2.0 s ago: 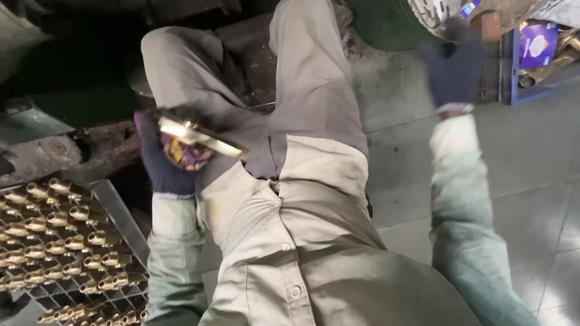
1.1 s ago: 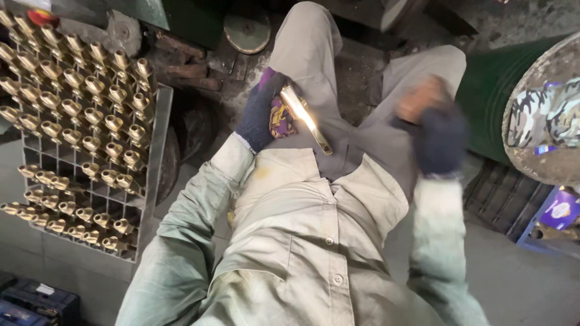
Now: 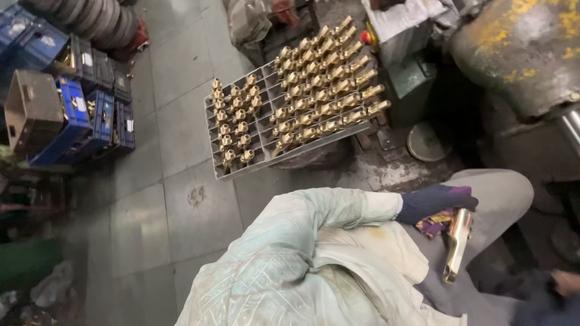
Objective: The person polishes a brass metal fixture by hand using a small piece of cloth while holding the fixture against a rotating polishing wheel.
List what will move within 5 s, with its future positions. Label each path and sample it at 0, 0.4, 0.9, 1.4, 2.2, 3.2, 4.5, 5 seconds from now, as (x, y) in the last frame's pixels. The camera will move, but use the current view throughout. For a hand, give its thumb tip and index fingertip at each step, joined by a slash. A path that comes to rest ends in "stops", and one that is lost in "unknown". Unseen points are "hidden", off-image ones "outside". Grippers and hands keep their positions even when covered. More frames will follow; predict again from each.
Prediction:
brass faucet fixture: (458, 243) (440, 237) (434, 237) (481, 290) (509, 314) (570, 282) (515, 320) outside
purple and yellow cloth: (437, 220) (416, 227) (420, 218) (460, 262) (473, 281) (522, 270) (484, 270) (470, 274)
brown polishing compound block: (565, 283) outside outside outside outside stops
left hand: (468, 199)/(474, 211) (445, 203)/(446, 213) (456, 196)/(459, 201) (502, 250)/(500, 255) (500, 269)/(512, 267) (550, 246)/(556, 259) (502, 270)/(518, 270) (484, 283)/(513, 274)
right hand: (520, 259)/(533, 274) outside outside outside outside (578, 282)/(570, 293) outside outside

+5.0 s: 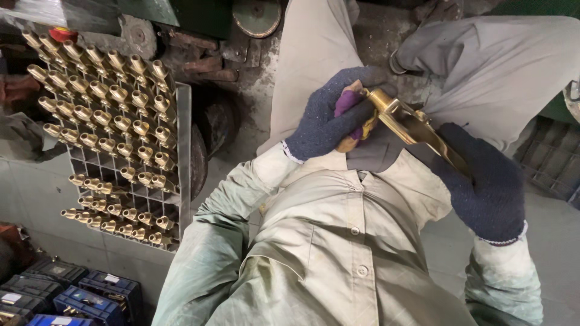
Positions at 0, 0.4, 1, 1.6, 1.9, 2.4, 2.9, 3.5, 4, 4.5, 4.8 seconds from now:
brass faucet fixture: (410, 126) (415, 133) (413, 46) (429, 7) (414, 6) (416, 9) (417, 10) (417, 15) (417, 14) (419, 16) (422, 19)
purple and yellow cloth: (354, 115) (344, 117) (352, 65) (375, 34) (363, 36) (367, 37) (370, 36) (370, 41) (373, 41) (374, 44) (379, 48)
left hand: (366, 110)/(374, 79) (364, 120)/(370, 101) (362, 32)/(365, 41) (382, 13)/(387, 3) (371, 10)/(376, 4) (371, 7)/(375, 2) (374, 8)/(381, 4) (375, 18)/(380, 6) (380, 12)/(386, 9) (377, 28)/(380, 12) (380, 29)/(382, 5)
right hand: (434, 160)/(449, 129) (433, 161)/(450, 125) (429, 63)/(448, 46) (443, 25)/(463, 3) (432, 20)/outside (435, 26)/(449, 1) (435, 25)/(443, 4) (435, 24)/(440, 9) (441, 20)/(441, 10) (442, 20)/(442, 13) (445, 23)/(444, 22)

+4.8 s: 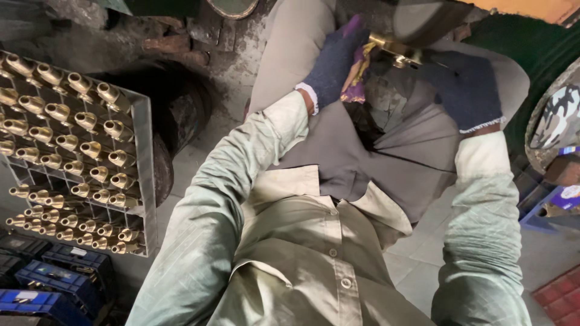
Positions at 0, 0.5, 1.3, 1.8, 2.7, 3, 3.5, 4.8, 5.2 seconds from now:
brass faucet fixture: (401, 52) (398, 52) (409, 60) (397, 90) (405, 219) (404, 224) (402, 224) (395, 228) (394, 231)
purple and yellow cloth: (356, 71) (355, 71) (366, 75) (357, 90) (389, 174) (389, 179) (386, 176) (381, 188) (379, 193)
left hand: (358, 50)/(363, 24) (358, 53)/(363, 28) (368, 54)/(373, 28) (366, 60)/(376, 42) (424, 171)/(436, 155) (426, 177)/(435, 164) (425, 175)/(430, 159) (417, 182)/(428, 172) (407, 187)/(429, 181)
right hand: (424, 67)/(423, 60) (424, 66)/(422, 66) (436, 70)/(429, 73) (415, 133)/(416, 115) (357, 234)/(423, 223) (356, 235)/(422, 229) (367, 241)/(412, 233) (361, 238)/(408, 238) (366, 239)/(381, 245)

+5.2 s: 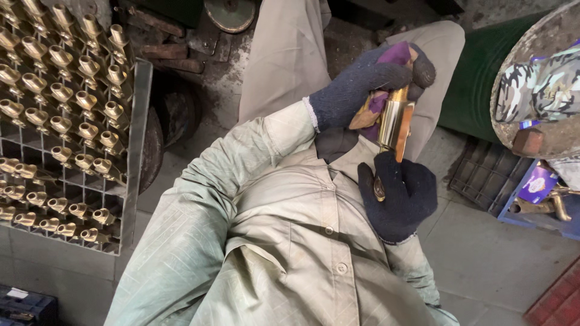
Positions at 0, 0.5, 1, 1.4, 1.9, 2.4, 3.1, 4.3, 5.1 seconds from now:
brass faucet fixture: (393, 138) (394, 137) (395, 142) (391, 131) (395, 46) (396, 24) (398, 32) (393, 36) (403, 137)
purple and yellow cloth: (377, 98) (379, 99) (378, 102) (344, 107) (337, 59) (345, 46) (350, 53) (348, 56) (377, 95)
left hand: (403, 78)/(420, 77) (405, 76)/(418, 75) (407, 76)/(417, 76) (362, 72)/(369, 82) (349, 26)/(352, 42) (352, 12)/(357, 18) (352, 17)/(358, 26) (348, 37)/(354, 10) (405, 75)/(410, 82)
right hand: (365, 165)/(381, 155) (362, 168)/(387, 154) (360, 169)/(409, 152) (388, 150)/(420, 132) (401, 62)/(413, 42) (403, 35)/(411, 17) (406, 39)/(412, 26) (401, 41)/(408, 27) (381, 163)/(423, 149)

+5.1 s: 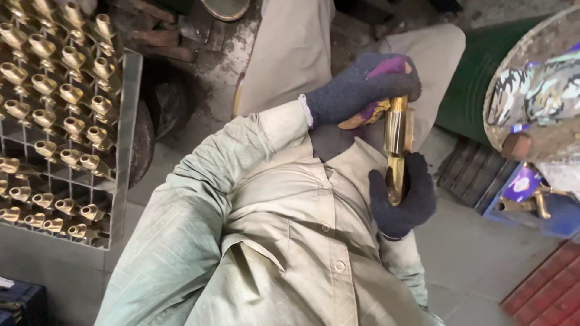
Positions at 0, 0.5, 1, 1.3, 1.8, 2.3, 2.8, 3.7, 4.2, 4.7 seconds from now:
brass faucet fixture: (397, 147) (405, 159) (397, 154) (387, 124) (385, 28) (386, 29) (389, 37) (397, 31) (400, 150) (396, 157)
purple and yellow cloth: (373, 104) (388, 113) (373, 111) (330, 103) (331, 43) (337, 47) (342, 58) (356, 44) (377, 109) (377, 115)
left hand: (402, 87)/(407, 92) (417, 111)/(434, 105) (405, 97)/(407, 97) (351, 73)/(355, 80) (342, 10)/(344, 22) (338, 31)/(349, 10) (340, 41)/(348, 15) (369, 7)/(375, 15) (407, 93)/(412, 91) (411, 101)/(413, 99)
right hand: (374, 170)/(416, 158) (367, 182)/(425, 164) (372, 176)/(416, 159) (390, 148)/(410, 127) (394, 43)/(398, 30) (396, 35)/(401, 27) (400, 40)/(402, 33) (418, 48)/(412, 35) (375, 170)/(419, 150) (356, 180)/(411, 159)

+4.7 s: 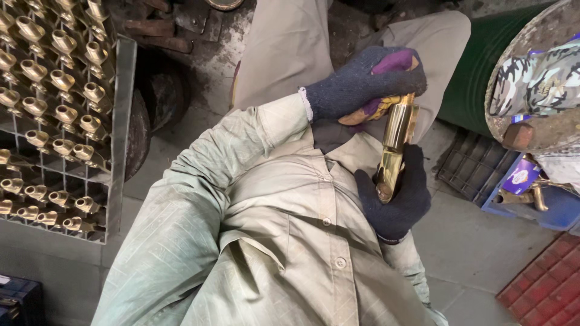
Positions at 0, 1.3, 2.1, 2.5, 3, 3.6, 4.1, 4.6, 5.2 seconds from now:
brass faucet fixture: (396, 145) (390, 23) (380, 20) (375, 21) (376, 4) (395, 128) (396, 138) (389, 141) (335, 113)
purple and yellow cloth: (377, 101) (342, 38) (343, 40) (340, 40) (340, 26) (370, 87) (375, 94) (368, 96) (310, 85)
left hand: (413, 86)/(414, 84) (355, 5)/(355, 14) (343, 22)/(352, 1) (340, 17)/(346, 3) (342, 3)/outside (404, 81)/(408, 73) (413, 83)/(413, 81) (406, 87)/(414, 85) (330, 62)/(341, 47)
right hand: (356, 170)/(412, 147) (400, 35)/(411, 26) (400, 29)/(399, 21) (397, 27)/(394, 23) (373, 22)/(392, 16) (375, 161)/(383, 126) (369, 174)/(383, 140) (353, 177)/(376, 154) (411, 153)/(420, 129)

